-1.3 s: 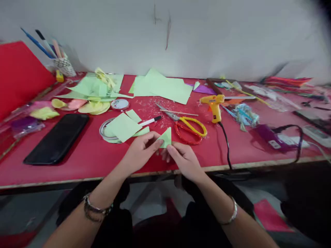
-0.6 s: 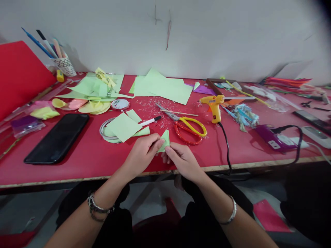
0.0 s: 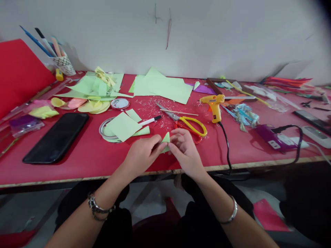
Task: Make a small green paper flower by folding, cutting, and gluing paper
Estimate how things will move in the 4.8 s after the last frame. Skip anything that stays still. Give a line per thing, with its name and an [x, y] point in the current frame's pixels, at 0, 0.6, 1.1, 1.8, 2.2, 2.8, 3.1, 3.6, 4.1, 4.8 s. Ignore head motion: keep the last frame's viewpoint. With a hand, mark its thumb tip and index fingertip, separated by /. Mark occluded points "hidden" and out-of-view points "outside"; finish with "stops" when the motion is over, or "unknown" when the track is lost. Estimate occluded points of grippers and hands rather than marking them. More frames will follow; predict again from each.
folded green paper triangle: [166, 141] [168, 142] [169, 142] [168, 155] [169, 157] [167, 152] [169, 145] [168, 139] [167, 140] [168, 137]
left hand: [167, 144]/[156, 152] [167, 144]/[161, 154] [172, 149]/[163, 154] [168, 146]/[168, 142] [168, 145]/[167, 145] [166, 139]/[164, 140] [172, 149]/[166, 148] [166, 148]/[160, 144] [168, 149]/[161, 152] [166, 140]/[160, 155]
right hand: [169, 143]/[172, 135] [171, 142]/[173, 145] [174, 140]/[175, 141] [170, 145]/[168, 140] [168, 146]/[165, 143] [165, 149]/[163, 156] [170, 141]/[169, 154] [172, 138]/[172, 153] [167, 145]/[169, 144] [173, 144]/[174, 138]

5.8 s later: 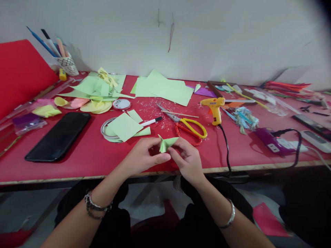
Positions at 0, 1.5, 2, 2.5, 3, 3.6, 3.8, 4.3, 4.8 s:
folded green paper triangle: [167, 143] [170, 141] [170, 145] [168, 147] [168, 141] [161, 151] [161, 147] [161, 144] [161, 142]
left hand: [172, 153]/[163, 154] [167, 142]/[161, 150] [168, 144]/[159, 155] [168, 146]/[159, 156] [166, 142]/[160, 153] [166, 147]/[163, 164] [166, 146]/[162, 161] [163, 146]/[152, 161] [164, 143]/[155, 160]
right hand: [168, 149]/[165, 147] [168, 145]/[167, 149] [173, 141]/[172, 150] [169, 144]/[171, 152] [165, 146]/[167, 158] [160, 153]/[164, 166] [160, 152]/[163, 164] [160, 147]/[162, 161] [161, 146]/[162, 158]

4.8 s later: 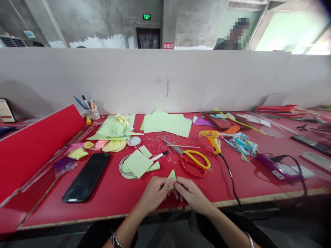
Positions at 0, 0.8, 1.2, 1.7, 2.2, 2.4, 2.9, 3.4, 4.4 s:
folded green paper triangle: [172, 177] [176, 181] [179, 175] [174, 172] [171, 176] stops
green paper cone: [155, 167] [155, 167] [155, 168] [155, 169] [159, 169] [164, 173] [163, 179] [160, 150] [147, 152]
left hand: [174, 179]/[168, 195] [173, 179]/[170, 195] [164, 171]/[164, 171] [155, 172]/[154, 168] [159, 174]/[158, 171] [162, 179]/[163, 172] [164, 185]/[165, 179] [151, 180]/[155, 182] [152, 182]/[154, 180]
right hand: [173, 182]/[174, 193] [173, 183]/[176, 193] [178, 174]/[181, 184] [174, 169]/[181, 177] [172, 164]/[171, 160] [167, 177]/[162, 163] [167, 181]/[164, 181] [163, 146]/[162, 149] [166, 149]/[163, 149]

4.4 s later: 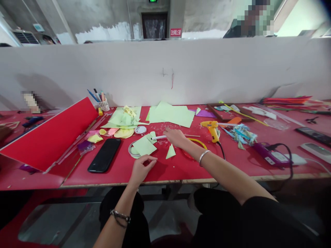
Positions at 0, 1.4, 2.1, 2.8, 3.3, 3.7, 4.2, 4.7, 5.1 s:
green paper square: [144, 146] [169, 149] [173, 168] [170, 162] [167, 163] [167, 162] [168, 162] stops
left hand: [155, 160]/[157, 160] [132, 152]/[134, 148] [149, 159]/[153, 157] [161, 166]/[165, 160] [168, 172]/[164, 161] [168, 172]/[164, 161] [169, 173]/[165, 160] stops
right hand: [168, 136]/[165, 136] [166, 149]/[161, 140] [185, 165]/[180, 165] [175, 168]/[174, 172] [168, 165]/[170, 163] [169, 161]/[172, 163] [168, 160]/[172, 162] stops

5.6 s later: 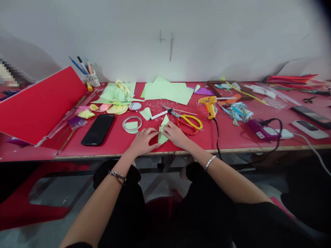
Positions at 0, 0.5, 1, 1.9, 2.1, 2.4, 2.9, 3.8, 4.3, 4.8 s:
left hand: [161, 144]/[160, 133] [161, 143]/[160, 132] [161, 144]/[160, 131] [154, 152]/[160, 148] [156, 146]/[158, 149] [159, 141]/[161, 136] [162, 145]/[162, 136] [159, 147]/[161, 138] stops
right hand: [162, 133]/[164, 135] [162, 133]/[164, 135] [162, 133]/[164, 135] [162, 133]/[164, 134] [162, 133]/[164, 134] [162, 133]/[164, 134] [162, 133]/[164, 134] [164, 134]/[164, 130] [174, 145]/[164, 143] [174, 140]/[168, 132]

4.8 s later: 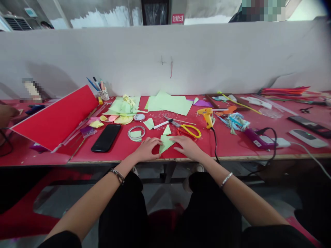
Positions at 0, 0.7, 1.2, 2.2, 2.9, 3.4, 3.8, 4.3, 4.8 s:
green paper square: [165, 143] [166, 140] [161, 152] [162, 149] [161, 149] [162, 148] [161, 147] [164, 151] [169, 151]
left hand: [161, 155]/[163, 146] [164, 146]/[166, 141] [159, 151]/[161, 150] [158, 150]/[158, 148] [154, 157]/[156, 153] [151, 158]/[154, 154] [152, 161]/[155, 154] [159, 155]/[161, 145] [166, 154]/[165, 147]
right hand: [174, 147]/[169, 141] [169, 142]/[168, 140] [166, 159]/[159, 151] [163, 150]/[165, 149] [161, 152]/[163, 147] [172, 151]/[171, 145] [167, 151]/[163, 146] [169, 144]/[164, 147] [168, 140]/[166, 144]

